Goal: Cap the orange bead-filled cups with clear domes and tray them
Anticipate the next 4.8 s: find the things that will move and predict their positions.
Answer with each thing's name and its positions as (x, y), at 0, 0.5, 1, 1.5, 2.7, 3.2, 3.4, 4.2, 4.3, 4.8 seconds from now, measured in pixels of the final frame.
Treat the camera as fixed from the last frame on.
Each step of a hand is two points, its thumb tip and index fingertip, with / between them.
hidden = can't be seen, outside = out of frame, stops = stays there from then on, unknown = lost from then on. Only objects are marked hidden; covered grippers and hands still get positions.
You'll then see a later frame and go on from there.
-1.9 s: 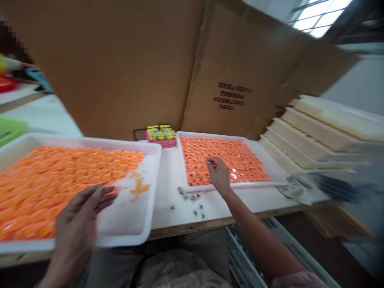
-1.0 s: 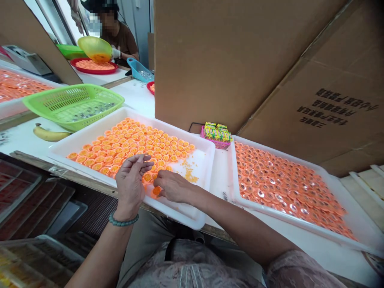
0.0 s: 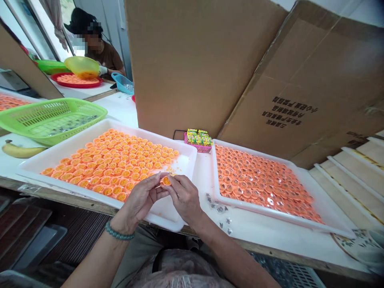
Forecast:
left hand: (161, 177)/(167, 174) (159, 174)/(166, 175) (165, 177)/(169, 178) (162, 173)/(167, 177) (161, 175)/(167, 177) (168, 178)/(170, 180) stops
right hand: (168, 186)/(165, 176) (202, 182)/(199, 175) (203, 201)/(196, 198) (176, 181)/(176, 184) (175, 173)/(170, 172) (208, 205)/(204, 206) (200, 213)/(199, 216) (183, 220)/(179, 218) (183, 219)/(180, 220) (198, 202)/(196, 198)

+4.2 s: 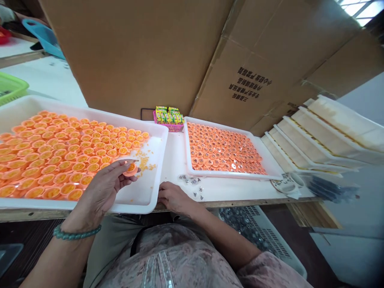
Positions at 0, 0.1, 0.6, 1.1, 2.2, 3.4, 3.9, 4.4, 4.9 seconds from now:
orange bead-filled cup: (130, 169) (129, 169) (131, 168) (131, 169) (130, 170) hidden (230, 161) hidden hidden
clear plastic dome: hidden hidden (171, 180) (150, 168) (132, 167) hidden (231, 160) hidden hidden
left hand: (132, 162)/(135, 163) (132, 162)/(135, 163) (133, 163)/(133, 163) (134, 163)/(135, 163) (141, 170)/(146, 162) unknown
right hand: (158, 199)/(154, 199) (158, 198)/(156, 200) (172, 180)/(170, 176) (151, 169)/(153, 165) (139, 165)/(134, 166) unknown

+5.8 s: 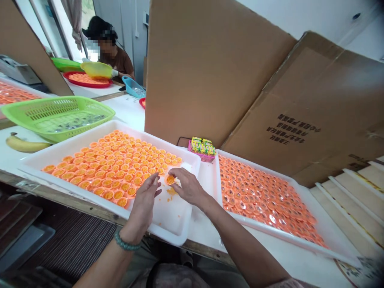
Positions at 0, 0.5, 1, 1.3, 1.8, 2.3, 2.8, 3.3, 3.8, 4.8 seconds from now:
orange bead-filled cup: (170, 180) (173, 186) (176, 192) (178, 200) (175, 195) stops
clear plastic dome: hidden hidden hidden hidden hidden hidden hidden hidden (205, 230) (191, 200)
left hand: (160, 179)/(160, 174) (173, 186)/(174, 183) (175, 188)/(173, 188) (182, 202)/(179, 190) (181, 198)/(178, 192) (179, 194)/(176, 191) (179, 193)/(176, 190) (179, 193)/(176, 190) (179, 192)/(177, 190) (176, 188)/(177, 187)
right hand: (173, 183)/(167, 175) (179, 194)/(173, 191) (177, 193)/(174, 186) (187, 206)/(185, 191) (211, 226)/(205, 221) (202, 219)/(199, 218) (207, 212)/(199, 204) (209, 229)/(204, 229) (204, 235)/(203, 231) (190, 201)/(193, 195)

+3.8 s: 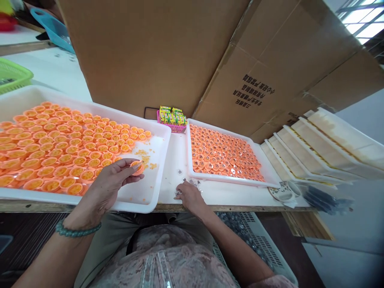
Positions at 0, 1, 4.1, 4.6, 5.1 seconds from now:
clear plastic dome: (178, 193) (155, 170) hidden hidden hidden
right hand: (178, 196)/(177, 193) (154, 171)/(158, 165) (248, 165)/(245, 161) (246, 163)/(243, 162) (246, 162)/(241, 162)

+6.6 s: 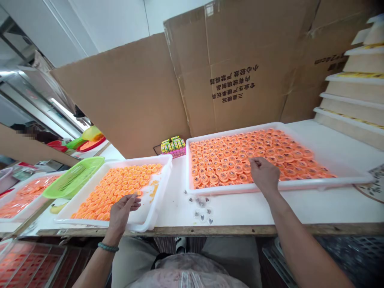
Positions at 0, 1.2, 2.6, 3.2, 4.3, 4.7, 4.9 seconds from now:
orange bead-filled cup: hidden (135, 192) (128, 194) (133, 195) stops
clear plastic dome: hidden hidden hidden hidden (171, 205) (152, 191) (142, 191)
left hand: (138, 194)/(139, 197) (107, 193)/(110, 191) (127, 190)/(128, 189) (130, 191)/(136, 188) (134, 192)/(138, 190) (133, 191)/(138, 191) (130, 190)/(136, 190)
right hand: (252, 160)/(251, 162) (133, 198)/(135, 191) (164, 193)/(167, 196) (176, 205)/(177, 213) (173, 204)/(171, 198) (153, 189)/(153, 192) (142, 187)/(144, 184)

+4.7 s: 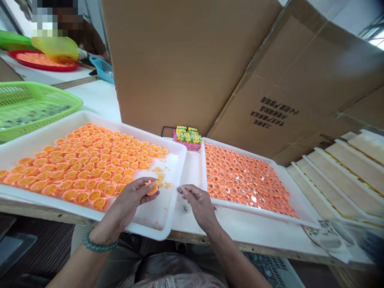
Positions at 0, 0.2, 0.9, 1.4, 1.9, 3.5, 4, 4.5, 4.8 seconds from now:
orange bead-filled cup: (152, 189) (151, 187) (151, 187) (151, 186) (152, 189) (272, 192) (253, 195) hidden hidden
clear plastic dome: (180, 190) (172, 188) (160, 186) (157, 185) (153, 186) (274, 191) (254, 194) hidden hidden
left hand: (156, 183)/(156, 182) (155, 182)/(156, 181) (159, 191)/(162, 180) stops
right hand: (184, 190)/(178, 190) (175, 184)/(171, 178) (158, 183)/(157, 181) (159, 184)/(154, 183) (159, 186)/(152, 182) (271, 188)/(272, 193) (252, 194)/(258, 196) (240, 175)/(238, 176) (179, 157)/(177, 157)

